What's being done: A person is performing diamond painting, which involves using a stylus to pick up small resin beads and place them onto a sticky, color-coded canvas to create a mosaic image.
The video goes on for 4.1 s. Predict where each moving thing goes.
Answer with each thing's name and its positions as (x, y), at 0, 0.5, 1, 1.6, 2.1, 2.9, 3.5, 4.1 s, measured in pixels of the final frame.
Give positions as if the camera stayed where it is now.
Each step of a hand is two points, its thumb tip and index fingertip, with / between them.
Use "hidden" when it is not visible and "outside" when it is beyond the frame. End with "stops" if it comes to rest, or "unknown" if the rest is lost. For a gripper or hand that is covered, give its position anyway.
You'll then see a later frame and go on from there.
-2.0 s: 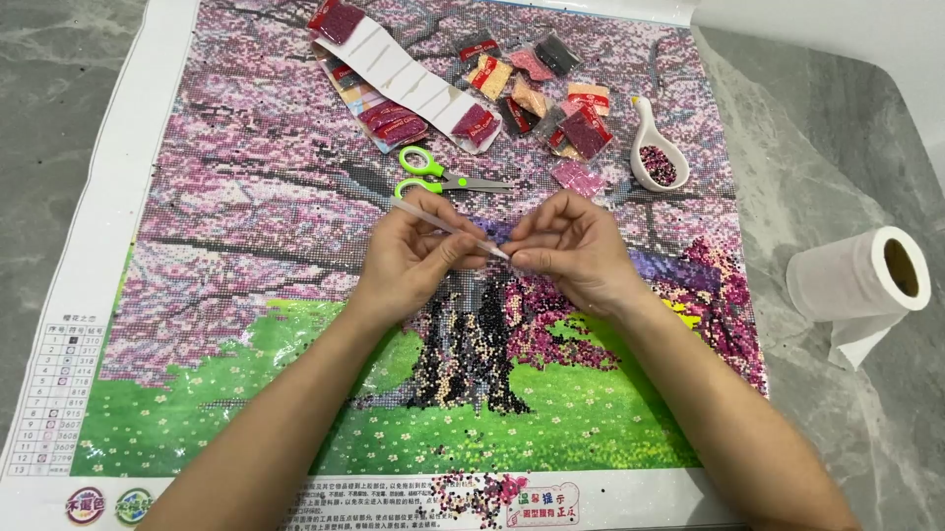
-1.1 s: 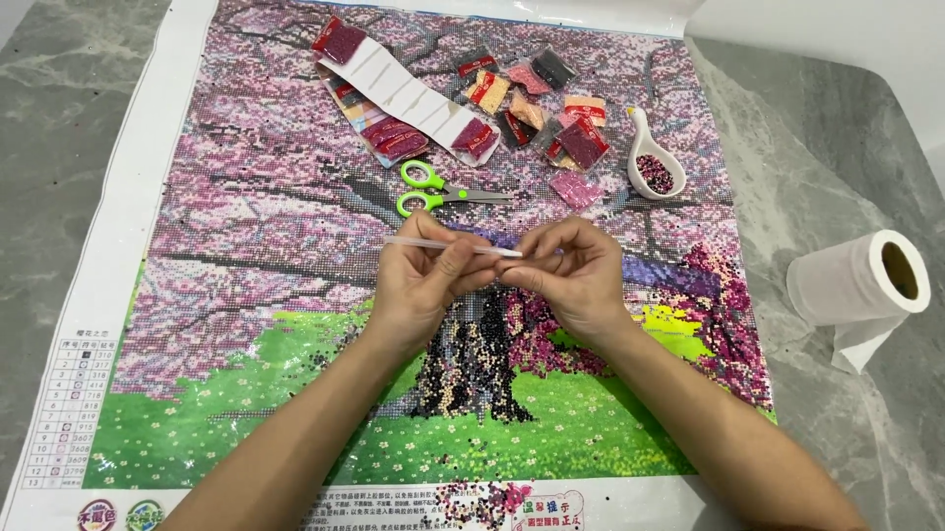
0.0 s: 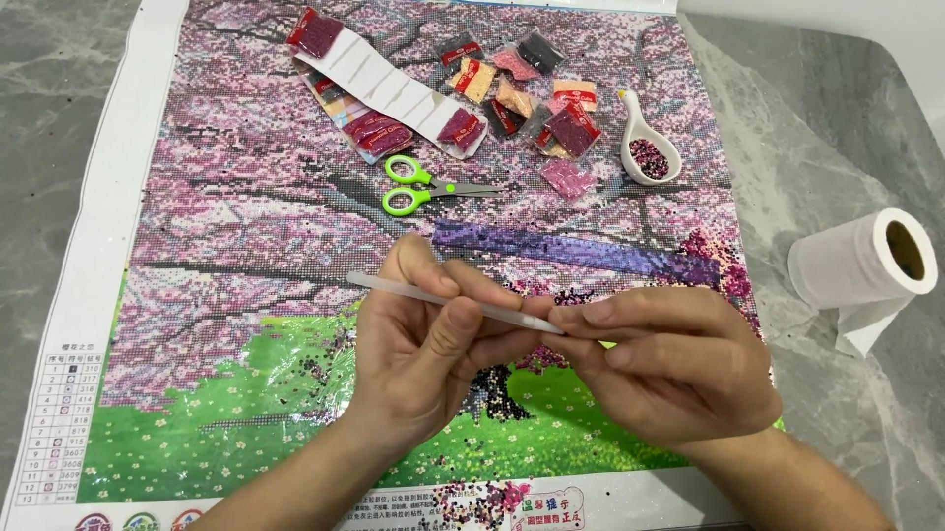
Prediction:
right hand: (564, 351)/(626, 362) (572, 350)/(629, 356) (572, 349)/(666, 341) (572, 353)/(638, 350) (573, 351)/(638, 350) (567, 363)/(625, 371) stops

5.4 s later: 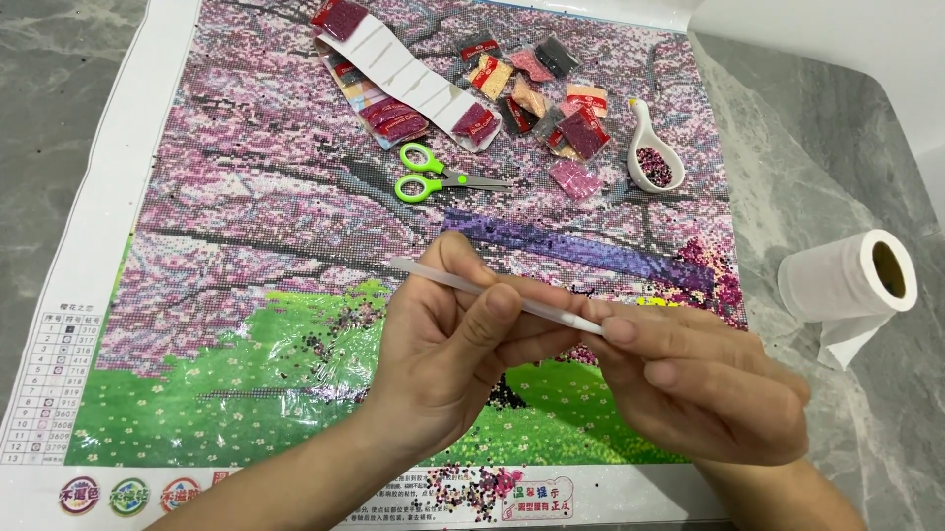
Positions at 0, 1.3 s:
right hand: (601, 352)/(659, 371) (557, 230)/(574, 216)

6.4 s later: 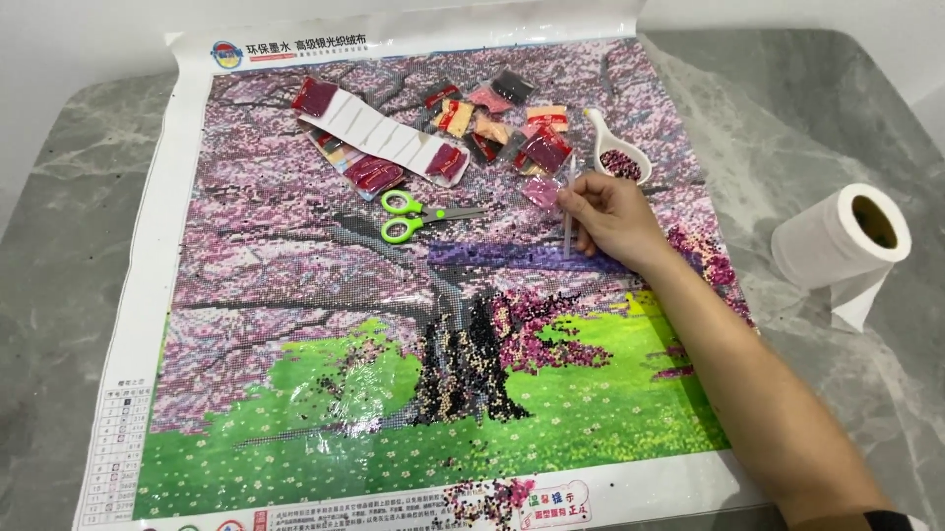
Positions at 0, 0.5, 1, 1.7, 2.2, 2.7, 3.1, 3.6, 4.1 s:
translucent white stylus pen: (569, 211) (571, 203) (527, 296) (386, 408) (446, 434) (450, 435) (405, 403) (363, 373) (340, 308)
right hand: (560, 191)/(562, 207) (563, 190)/(562, 202) (524, 274)/(512, 288) (539, 247)/(514, 234) (557, 262)/(522, 227) (554, 272)/(525, 230) (552, 272)/(521, 229) (505, 443)/(509, 404) (531, 228)/(533, 220)

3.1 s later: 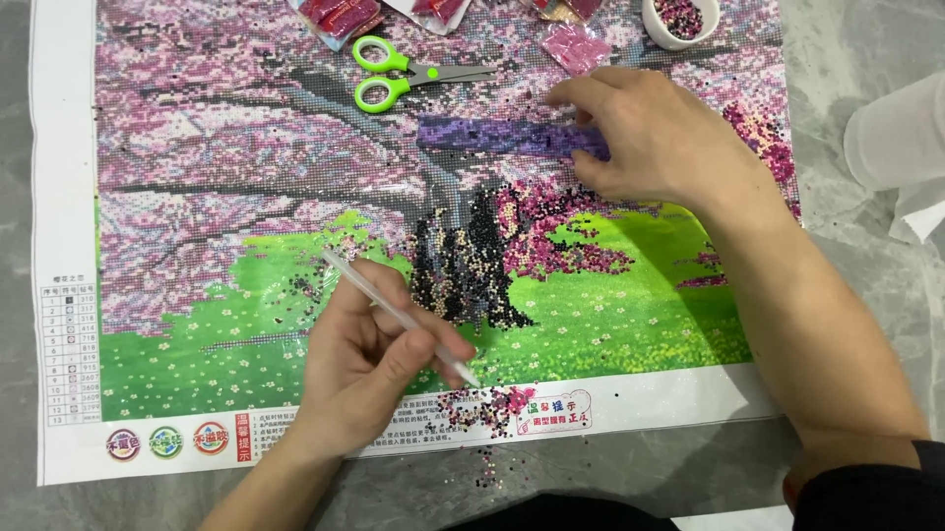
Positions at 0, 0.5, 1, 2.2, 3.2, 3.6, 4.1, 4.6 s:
translucent white stylus pen: (400, 317) (331, 298) (310, 193) (397, 211) (371, 221) (449, 344) (452, 349) (430, 318)
left hand: (430, 335)/(413, 314) (416, 331)/(348, 293) (357, 198)/(328, 173) (417, 228)/(409, 204) (405, 249)/(402, 241) (453, 377)/(467, 366) (453, 377)/(466, 368) (445, 359)/(454, 344)
right hand: (584, 156)/(548, 96) (543, 392)/(554, 342) (565, 91)/(569, 80) (550, 106)/(551, 86) (458, 247)/(455, 211) (523, 124)/(522, 98) (518, 126)/(517, 102) (516, 128)/(517, 103)

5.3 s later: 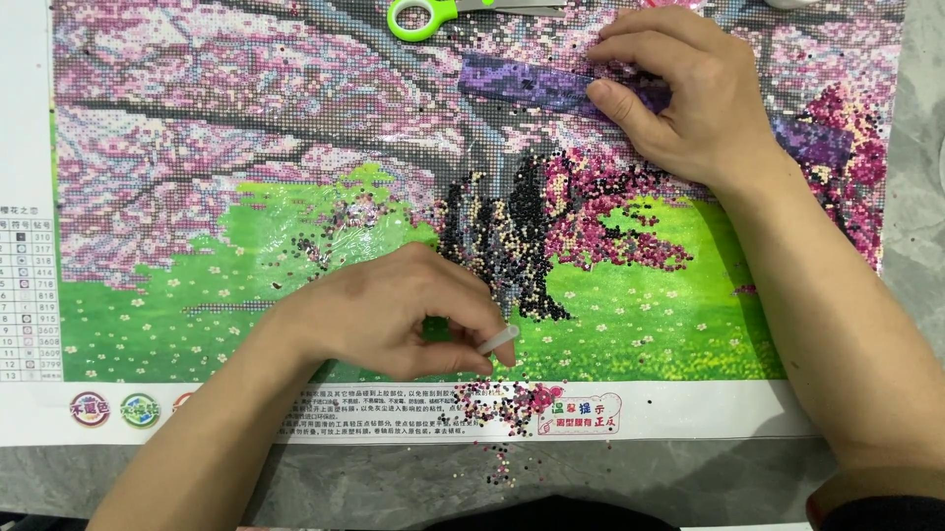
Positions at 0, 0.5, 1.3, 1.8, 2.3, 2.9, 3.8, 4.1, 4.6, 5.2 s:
translucent white stylus pen: (493, 345) (494, 344) (438, 264) (387, 196) (413, 188) (438, 199) (379, 150) (376, 146) (370, 144) (344, 132)
left hand: (493, 377)/(509, 364) (496, 374)/(511, 362) (465, 321)/(467, 277) (454, 224)/(427, 208) (458, 195)/(458, 179) (466, 202)/(475, 181) (422, 159)/(420, 137) (423, 155)/(417, 132) (415, 152)/(410, 128) (389, 134)/(387, 117)
right hand: (589, 81)/(594, 51) (590, 81)/(591, 51) (592, 79)/(595, 54) (569, 110)/(579, 95) (585, 81)/(591, 61) (583, 85)/(588, 65) (473, 280)/(466, 236) (471, 280)/(464, 237) (475, 284)/(451, 234) (540, 159)/(530, 88)

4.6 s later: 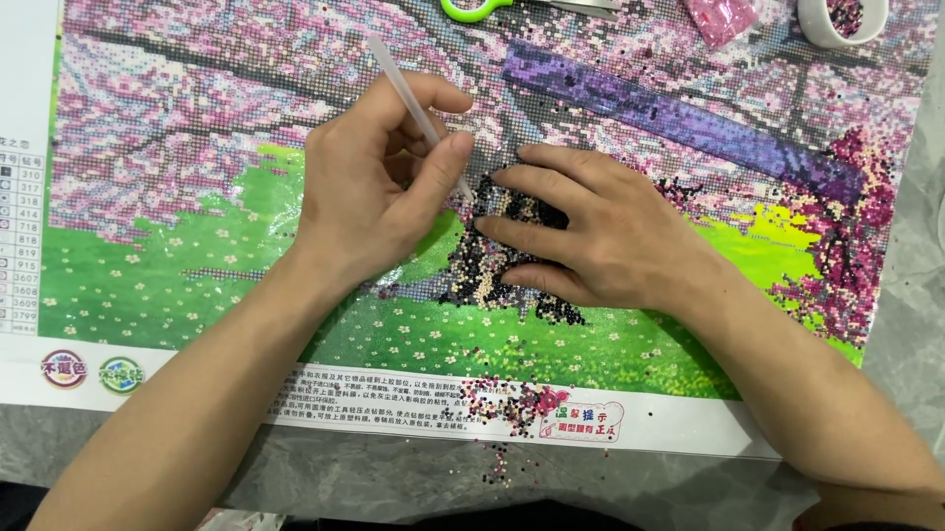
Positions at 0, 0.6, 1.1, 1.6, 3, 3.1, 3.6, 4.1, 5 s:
translucent white stylus pen: (421, 119) (396, 103) (403, 113) (407, 115) (410, 113) (412, 112) (410, 112) (412, 113) (404, 113)
left hand: (467, 134)/(464, 109) (443, 112)/(442, 93) (451, 126)/(447, 95) (450, 123)/(449, 94) (450, 129)/(448, 101) (456, 124)/(454, 100) (456, 129)/(455, 98) (460, 130)/(457, 104) (451, 123)/(448, 98)
right hand: (500, 279)/(483, 224) (584, 159)/(584, 86) (506, 281)/(483, 214) (508, 288)/(488, 226) (584, 245)/(555, 230) (528, 270)/(514, 219) (515, 291)/(494, 228) (507, 296)/(490, 231) (481, 317)/(461, 232)

